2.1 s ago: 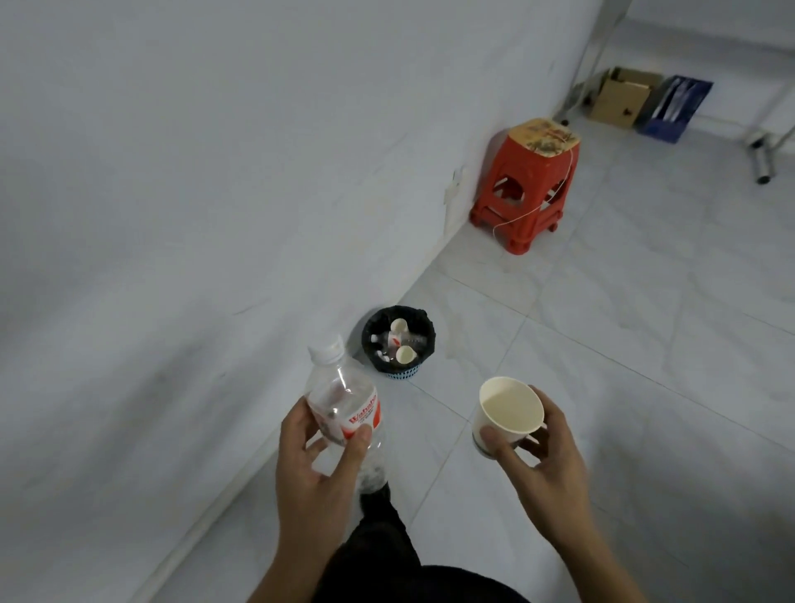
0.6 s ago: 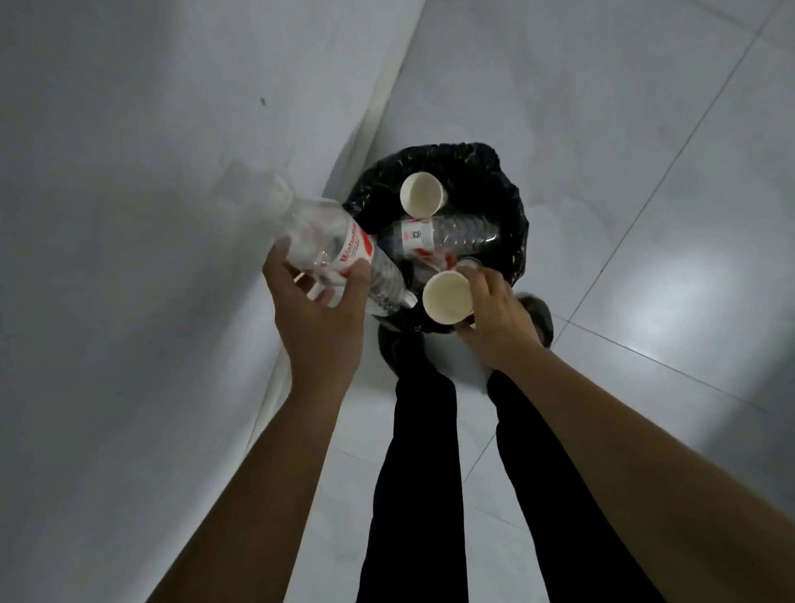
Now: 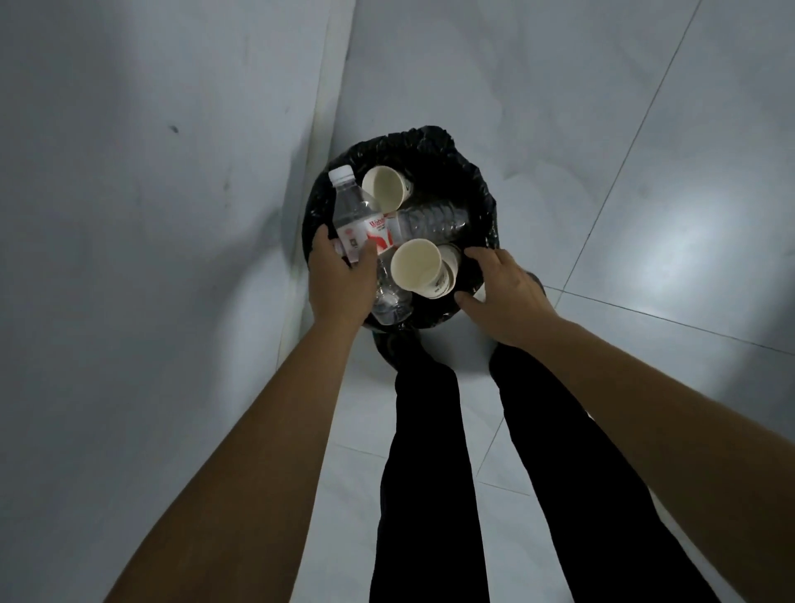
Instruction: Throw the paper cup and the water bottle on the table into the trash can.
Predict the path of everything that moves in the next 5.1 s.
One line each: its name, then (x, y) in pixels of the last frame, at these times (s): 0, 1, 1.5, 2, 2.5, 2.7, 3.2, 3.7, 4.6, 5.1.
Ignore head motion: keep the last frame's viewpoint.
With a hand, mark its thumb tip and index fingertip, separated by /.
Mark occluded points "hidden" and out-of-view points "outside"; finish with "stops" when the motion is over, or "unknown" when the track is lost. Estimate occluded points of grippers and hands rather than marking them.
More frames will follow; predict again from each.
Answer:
clear water bottle with red and white label: (368, 241) (402, 266) stops

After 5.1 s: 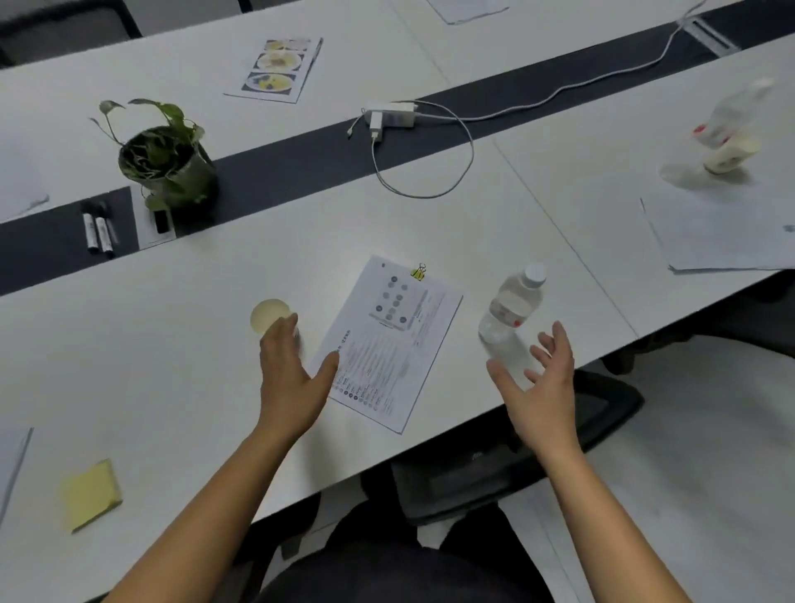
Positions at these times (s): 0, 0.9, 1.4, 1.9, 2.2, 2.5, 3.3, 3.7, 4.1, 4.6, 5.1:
white paper cup: (271, 318) (310, 321) (294, 501) outside hidden hidden hidden hidden outside outside outside
clear water bottle with red and white label: (512, 305) (472, 295) (450, 373) outside outside outside outside outside outside outside outside
left hand: (333, 355)/(293, 318) (330, 322)/(286, 304) (340, 486)/(246, 495) outside unknown
right hand: (490, 364)/(551, 323) (441, 307)/(486, 282) (441, 415)/(452, 349) outside outside outside outside outside outside outside outside

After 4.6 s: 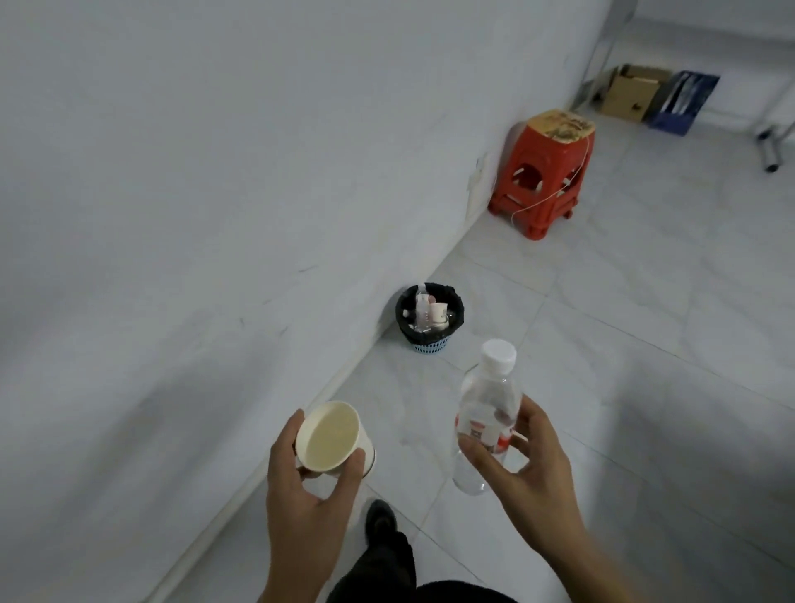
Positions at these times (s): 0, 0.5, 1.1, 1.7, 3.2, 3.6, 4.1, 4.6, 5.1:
white paper cup: (334, 440) (403, 204) (418, 222) (410, 301) hidden hidden hidden hidden hidden
clear water bottle with red and white label: (486, 419) (500, 243) (475, 212) (447, 294) (468, 185) hidden hidden hidden hidden
left hand: (359, 457)/(308, 413) (416, 215)/(392, 189) (427, 226)/(411, 215) (417, 301)/(403, 297) (477, 196)/(492, 181) (540, 349)/(588, 344) outside unknown
right hand: (469, 447)/(501, 392) (482, 237)/(512, 229) (464, 206)/(481, 206) (442, 291)/(455, 289) (489, 248)/(526, 257) (429, 477)/(453, 547) outside unknown

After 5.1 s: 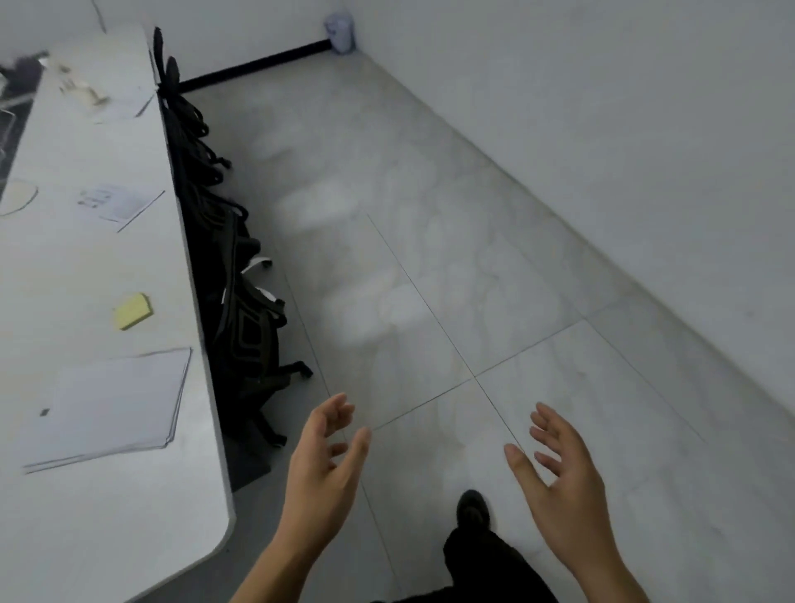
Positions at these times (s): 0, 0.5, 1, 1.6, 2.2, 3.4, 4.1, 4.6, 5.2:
clear water bottle with red and white label: (63, 82) (63, 82) (63, 82) (63, 82) (63, 82) (63, 82) (55, 34) outside outside
white paper cup: (87, 96) (87, 96) (87, 96) (87, 96) (87, 96) (87, 96) (70, 49) (123, 25) (195, 27)
left hand: (364, 432)/(349, 396) (325, 201)/(307, 189) (308, 68)/(298, 64) (249, 22)/(237, 21) (190, 7)/outside (65, 60)/(49, 71) (58, 27)/(49, 34) outside outside
right hand: (508, 449)/(534, 406) (413, 170)/(419, 149) (382, 64)/(389, 53) (301, 13)/(297, 1) outside (83, 59)/(65, 59) (73, 41)/(55, 40) (129, 12)/(107, 16) (204, 19)/(185, 11)

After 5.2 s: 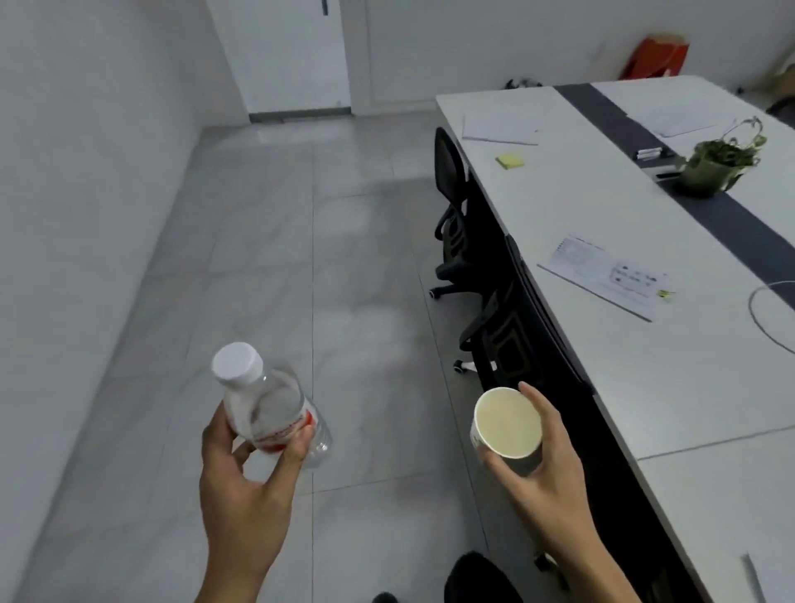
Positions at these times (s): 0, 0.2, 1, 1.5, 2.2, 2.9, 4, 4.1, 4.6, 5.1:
clear water bottle with red and white label: (273, 408) (287, 321) (274, 108) (329, 29) outside outside (528, 4) (525, 22) (517, 55) (528, 65)
white paper cup: (506, 425) (461, 350) (359, 119) (388, 57) (439, 11) outside (541, 23) (532, 45) (520, 84) (520, 83)
left hand: (306, 439)/(251, 389) (311, 339)/(273, 308) (285, 113)/(266, 102) (334, 33)/(325, 27) outside outside (529, 7)/(526, 6) (527, 24)/(522, 25) (519, 57)/(514, 58) (531, 65)/(524, 68)
right hand: (480, 456)/(516, 390) (440, 371)/(471, 320) (348, 126)/(363, 106) (377, 59)/(397, 49) (430, 13)/(446, 8) outside (534, 23)/(545, 22) (527, 44)/(535, 46) (517, 85)/(524, 83) (531, 80)/(538, 84)

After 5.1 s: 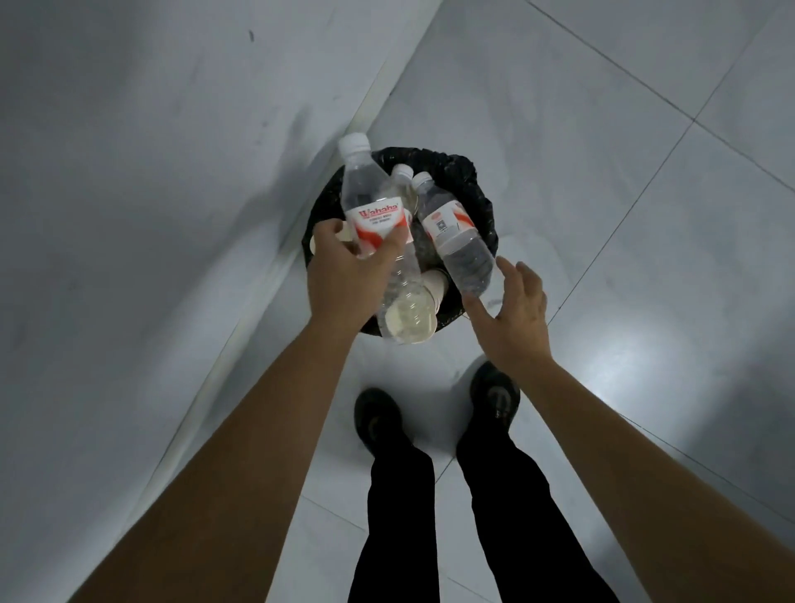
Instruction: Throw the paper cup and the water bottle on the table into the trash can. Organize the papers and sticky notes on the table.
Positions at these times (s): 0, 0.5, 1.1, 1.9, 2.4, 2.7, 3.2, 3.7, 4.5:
clear water bottle with red and white label: (381, 234) (431, 238) (442, 252) (442, 252) (442, 252) hidden hidden hidden hidden
left hand: (403, 225)/(350, 219) (451, 250)/(400, 211) (433, 272)/(391, 239) unknown
right hand: (467, 293)/(500, 258) (469, 295)/(492, 268) (491, 291)/(514, 261) unknown

